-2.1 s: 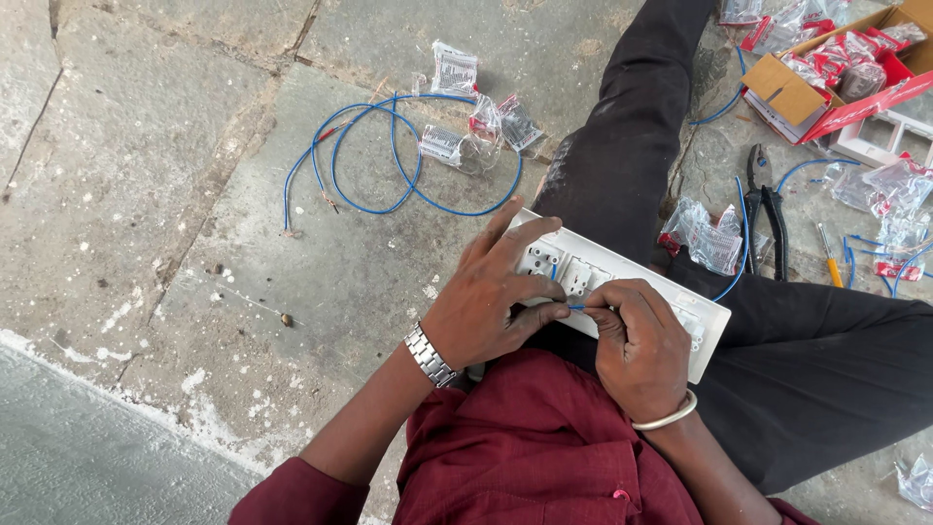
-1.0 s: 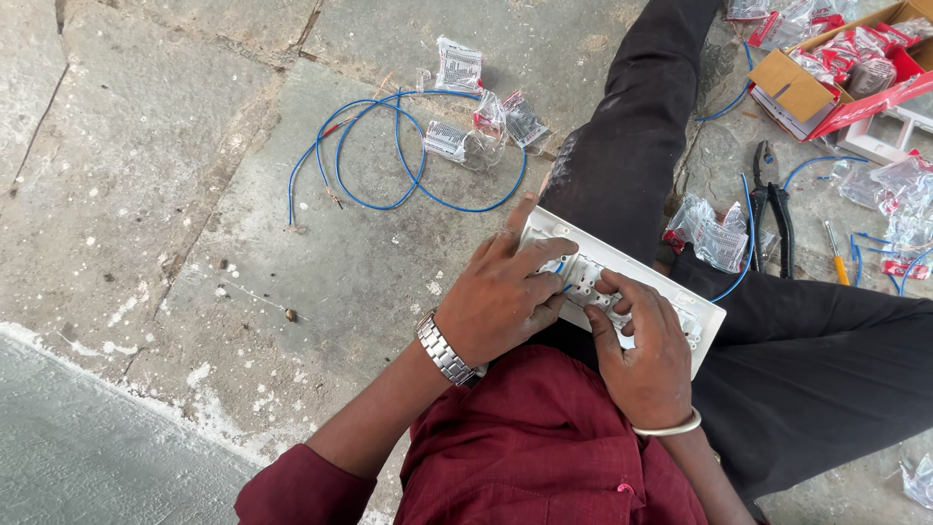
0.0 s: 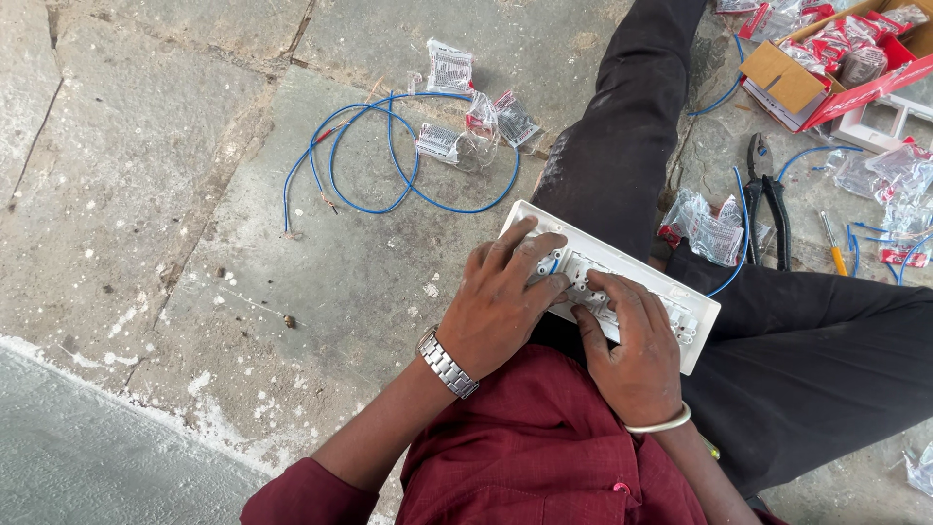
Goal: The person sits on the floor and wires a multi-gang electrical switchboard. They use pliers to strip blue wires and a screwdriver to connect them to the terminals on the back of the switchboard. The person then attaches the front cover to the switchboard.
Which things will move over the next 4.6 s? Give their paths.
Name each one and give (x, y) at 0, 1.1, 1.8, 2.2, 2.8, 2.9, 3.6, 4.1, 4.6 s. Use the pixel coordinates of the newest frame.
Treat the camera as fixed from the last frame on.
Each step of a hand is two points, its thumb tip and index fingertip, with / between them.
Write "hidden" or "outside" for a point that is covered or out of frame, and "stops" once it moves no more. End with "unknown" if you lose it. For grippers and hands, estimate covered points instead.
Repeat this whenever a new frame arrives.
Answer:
white switchboard: (605, 286) (612, 291) (624, 303) (626, 300) (619, 297) (622, 298) (627, 296) stops
yellow-handled screwdriver: hidden (662, 399) (685, 356) (683, 351) (663, 326) (672, 327) (645, 311) stops
left hand: (553, 299)/(558, 285) (556, 295)/(566, 280) (572, 317)/(587, 303) (574, 316)/(589, 302) (588, 314)/(596, 296) stops
right hand: (581, 315)/(595, 277) (675, 426)/(676, 395) (668, 361)/(681, 340) (667, 360)/(680, 334) (661, 335)/(692, 334) (662, 338)/(696, 326) (660, 332)/(701, 328) (666, 338)/(686, 315) (655, 329)/(696, 326)

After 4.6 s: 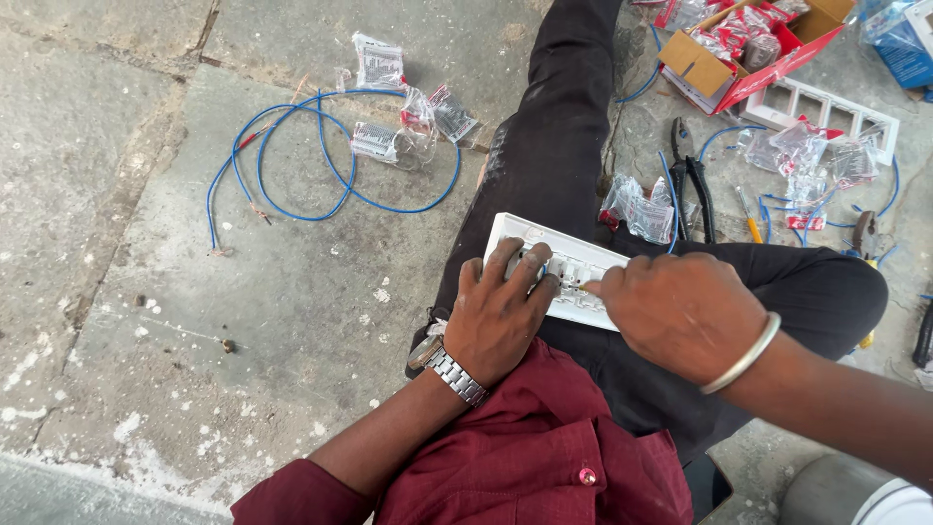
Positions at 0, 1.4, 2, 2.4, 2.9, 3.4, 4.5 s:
white switchboard: (576, 274) (578, 276) (583, 277) (577, 278) (577, 278) (584, 291) (602, 314)
yellow-handled screwdriver: (586, 287) (587, 291) (588, 291) (586, 293) (586, 289) (617, 326) (612, 353)
left hand: (543, 299)/(551, 278) (547, 298)/(551, 279) (545, 300)/(553, 280) (546, 299)/(551, 280) (543, 299)/(551, 280) (566, 270)/(535, 213) (577, 308)/(586, 288)
right hand: (602, 306)/(638, 299) (609, 307)/(630, 299) (604, 317)/(628, 298) (598, 300)/(624, 296) (593, 297)/(612, 280) (643, 367)/(605, 317) (622, 377)/(616, 353)

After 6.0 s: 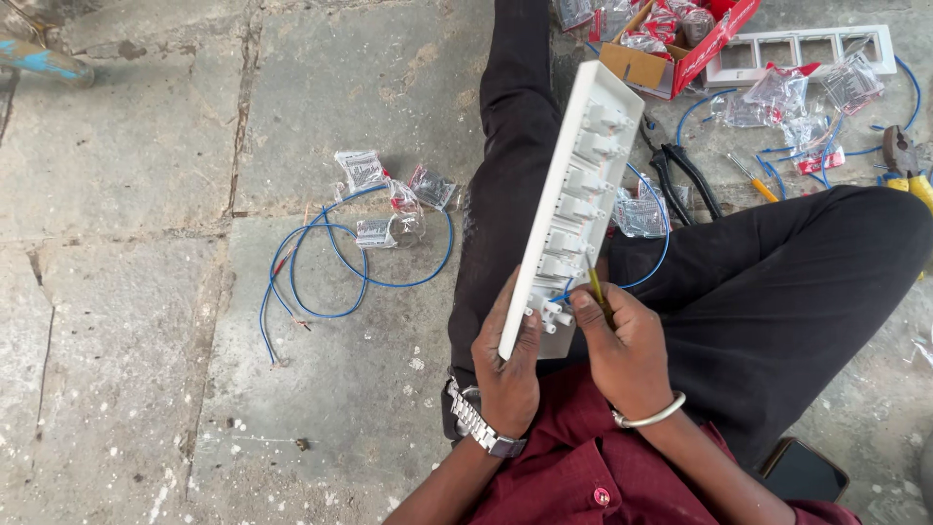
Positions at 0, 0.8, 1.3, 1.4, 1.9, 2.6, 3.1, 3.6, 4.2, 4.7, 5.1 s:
white switchboard: (576, 211) (548, 262) (508, 242) (501, 239) (597, 226) (601, 276) (580, 283) (578, 289) (609, 281) (773, 232) (664, 275)
yellow-handled screwdriver: (596, 284) (577, 355) (579, 317) (563, 321) (641, 297) (666, 285) (649, 293) (644, 295) (702, 282) (885, 240) (808, 252)
left hand: (532, 311)/(523, 270) (515, 331)/(512, 300) unknown
right hand: (578, 298)/(569, 303) (596, 343)/(582, 320) (576, 323)/(579, 305) (567, 325)/(570, 310) (615, 290)/(607, 297) (642, 304)/(633, 309) (625, 308)/(623, 313) (620, 311)/(616, 309) (675, 298)/(670, 292) (838, 258)/(833, 245) (685, 307)/(694, 290)

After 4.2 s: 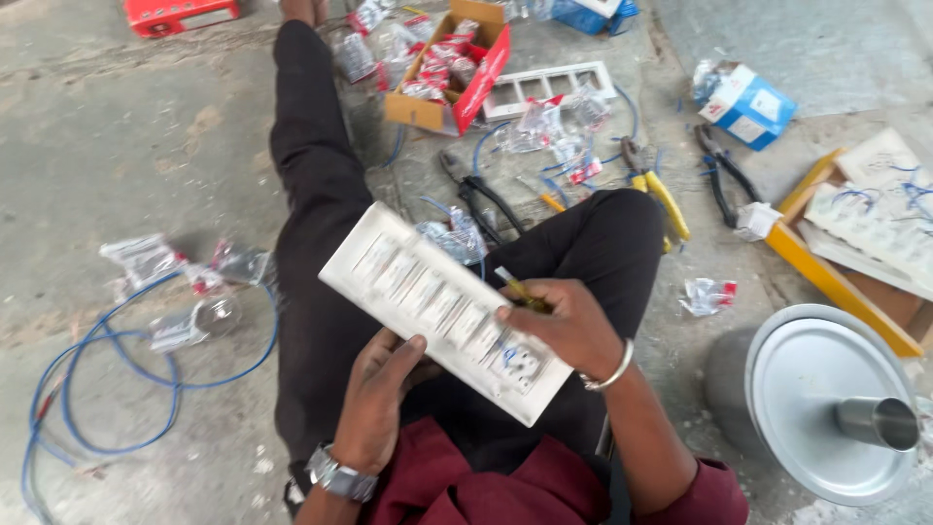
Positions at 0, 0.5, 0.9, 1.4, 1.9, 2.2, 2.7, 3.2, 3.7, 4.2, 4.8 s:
white switchboard: (448, 314) (565, 235) (495, 292) (482, 321) (492, 318) (486, 317) (486, 319) (489, 314) (499, 329) (497, 319) (460, 280)
yellow-handled screwdriver: (525, 292) (635, 226) (591, 247) (539, 271) (542, 275) (530, 283) (530, 286) (530, 277) (551, 258) (547, 266) (518, 327)
left hand: (416, 335)/(431, 316) (461, 268)/(469, 257) (468, 236)/(528, 246) (453, 261)/(510, 272) (467, 269)/(522, 287) (453, 267)/(508, 278) (461, 273)/(512, 284) (460, 271)/(511, 282) (476, 276)/(533, 300) (469, 280)/(520, 286) (428, 272)/(463, 257)
right hand: (507, 312)/(503, 306) (611, 247)/(606, 236) (516, 318)/(521, 300) (504, 283)/(527, 262) (495, 290)/(525, 266) (492, 304)/(511, 268) (482, 311)/(518, 267) (481, 309)/(527, 259) (515, 264)/(539, 251) (519, 277)/(529, 246) (471, 356)/(513, 297)

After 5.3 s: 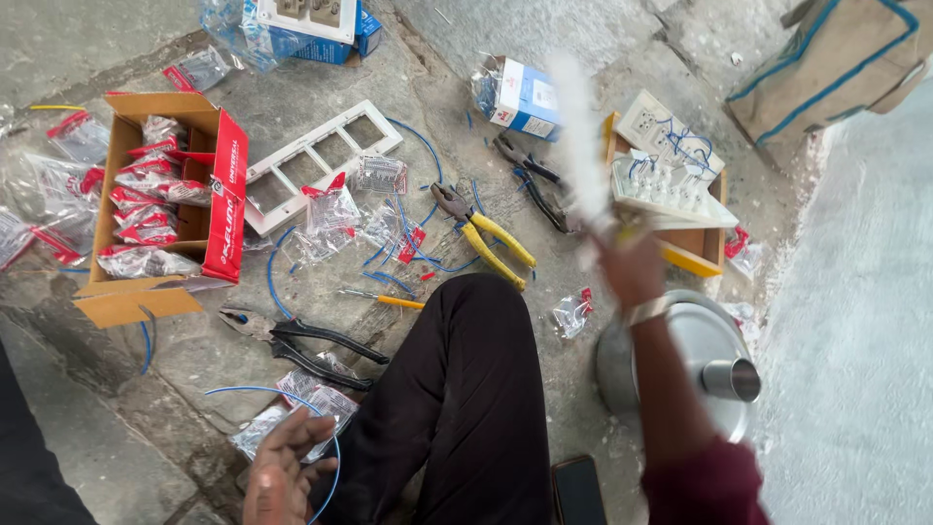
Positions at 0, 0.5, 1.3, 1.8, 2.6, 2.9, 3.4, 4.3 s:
white switchboard: (580, 143) (686, 156) hidden hidden hidden hidden hidden hidden
yellow-handled screwdriver: (627, 233) (494, 229) (315, 222) (386, 247) (419, 226) (408, 174) (363, 272) (409, 212)
white four-slot cover frame: (318, 165) (318, 165) (316, 182) (389, 200) (427, 191) (421, 165) (394, 174) (394, 174)
short curved blue wire: (321, 416) hidden hidden (240, 414) (86, 457) (146, 483) (337, 417) (369, 452)
clear and red plastic wrapper: (289, 416) (289, 416) (289, 416) (295, 440) (222, 444) (257, 444) (263, 469) (319, 394)
bunch of crumpled plastic wrappers: (329, 223) (329, 223) (329, 223) (329, 223) (329, 223) (329, 223) (318, 274) (405, 283)
left hand: (260, 463)/(294, 414) (308, 461)/(327, 430) (350, 472)/(340, 456) (308, 468)/(237, 459) (227, 454)/(186, 455) (259, 448)/(232, 459) (265, 495)/(228, 473) (319, 420)/(299, 405)
right hand: (576, 227)/(606, 233) (683, 174)/(723, 185) (308, 240)/(298, 212) (384, 256)/(378, 234) (412, 233)/(402, 207) (415, 195)/(409, 165) (344, 295)/(350, 237) (399, 214)/(391, 203)

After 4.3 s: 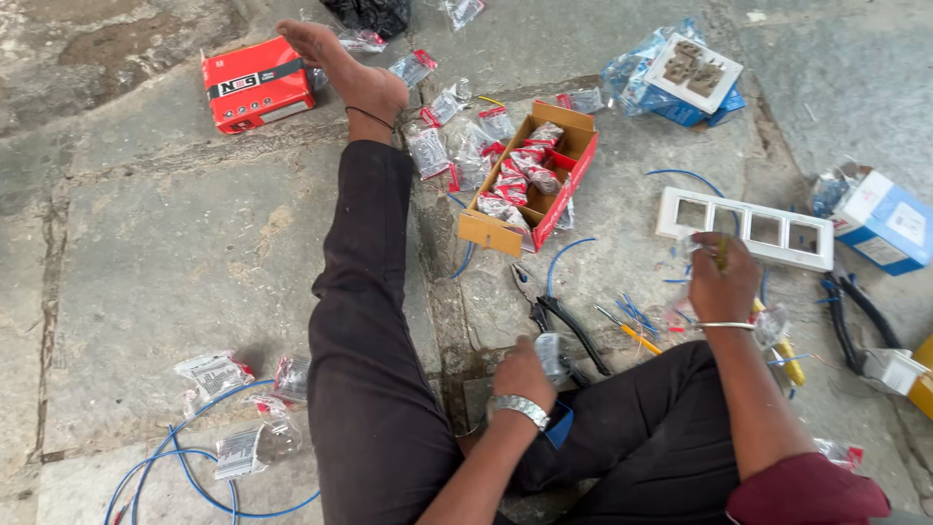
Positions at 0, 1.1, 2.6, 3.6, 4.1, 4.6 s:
white switchboard: hidden outside (711, 269) (540, 315) (537, 306) (612, 389)
yellow-handled screwdriver: (722, 255) (584, 324) hidden (494, 374) stops
small white square switch module: (894, 370) (894, 370) (894, 370) (894, 370) (894, 370) (865, 351)
short curved blue wire: (560, 426) (555, 363) (466, 322) stops
clear and red plastic wrapper: (545, 354) (525, 293) (507, 287) stops
bunch of crumpled plastic wrappers: (682, 312) (578, 301) (590, 314) hidden hidden hidden
left hand: (536, 373)/(528, 352) (532, 325)/(524, 314) (574, 347)/(569, 316) (554, 347)/(561, 326) (558, 358)/(562, 348) (610, 404)/(613, 391)
right hand: (712, 252)/(707, 239) (589, 323)/(614, 301) (803, 379)/(713, 335) (604, 387)/(607, 369) (601, 380)/(605, 370) (846, 362)/(897, 361)

